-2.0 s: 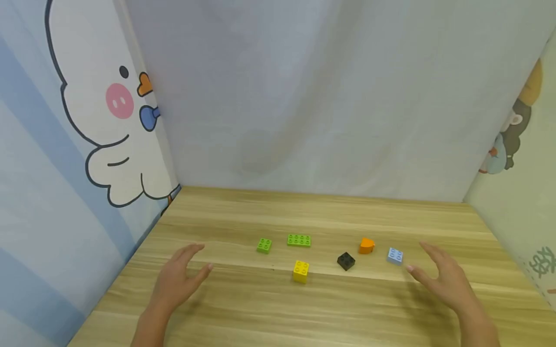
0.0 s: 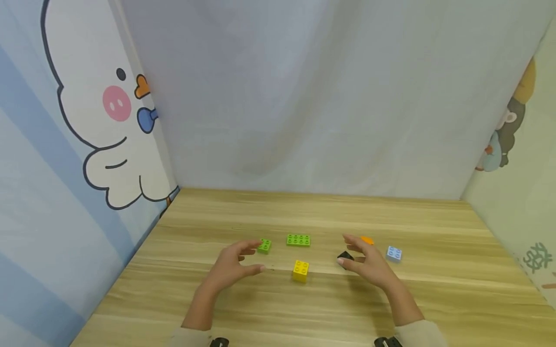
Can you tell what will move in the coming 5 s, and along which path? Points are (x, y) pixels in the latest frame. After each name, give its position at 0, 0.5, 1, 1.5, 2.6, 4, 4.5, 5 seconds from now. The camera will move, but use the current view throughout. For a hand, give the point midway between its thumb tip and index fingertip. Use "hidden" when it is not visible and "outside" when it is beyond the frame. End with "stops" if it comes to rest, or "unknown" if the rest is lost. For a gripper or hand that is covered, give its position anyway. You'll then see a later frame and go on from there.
left hand: (261, 250) (273, 249) (282, 250) (289, 255) (294, 260) stops
right hand: (334, 242) (323, 238) (312, 234) (306, 231) (303, 236) (303, 235) (305, 235) (308, 236)

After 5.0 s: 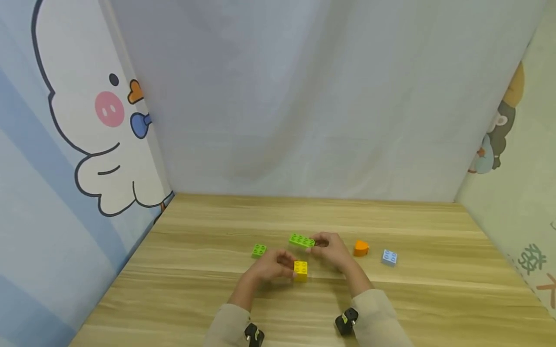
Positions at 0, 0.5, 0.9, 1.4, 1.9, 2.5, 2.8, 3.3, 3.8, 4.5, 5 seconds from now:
long lime green brick: (302, 241) (308, 246) (308, 248) (306, 253) (303, 257) stops
right hand: (304, 240) (309, 243) (309, 246) (308, 249) (305, 253) (303, 256) stops

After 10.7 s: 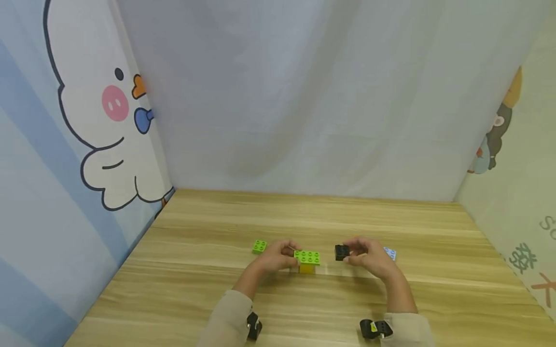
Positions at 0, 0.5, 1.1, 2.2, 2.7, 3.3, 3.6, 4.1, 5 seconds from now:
black square brick: (342, 253) (334, 251) (319, 247) (309, 252) stops
right hand: (338, 248) (329, 247) (315, 244) (305, 247) stops

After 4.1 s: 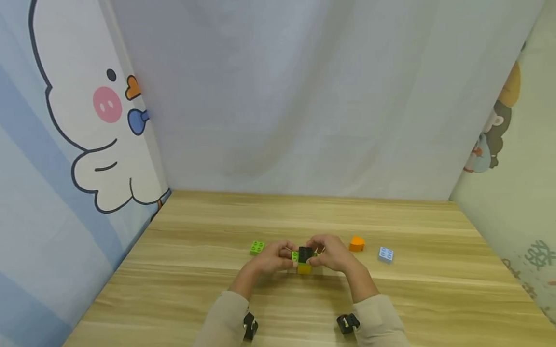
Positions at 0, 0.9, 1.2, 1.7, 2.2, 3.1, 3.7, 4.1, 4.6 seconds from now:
right hand: (302, 252) (304, 249) (306, 249) (316, 248) (327, 248) (352, 244) (373, 245) (377, 243) (378, 245)

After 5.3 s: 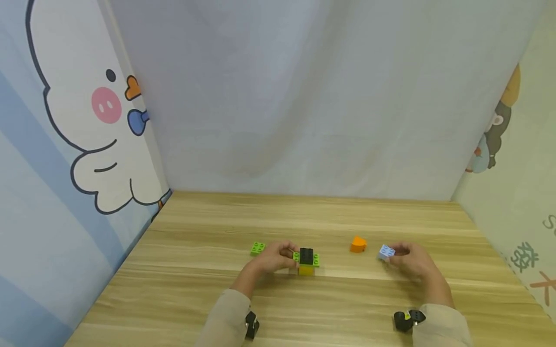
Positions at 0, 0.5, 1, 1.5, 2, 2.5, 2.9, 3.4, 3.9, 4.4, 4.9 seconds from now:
light blue square brick: (387, 253) (386, 249) (377, 250) (365, 250) (351, 244) (339, 246) (329, 247) (320, 247) (314, 247) (310, 245) (309, 246)
right hand: (379, 249) (378, 247) (370, 247) (358, 247) (343, 242) (333, 243) (324, 243) (315, 243) (308, 242) stops

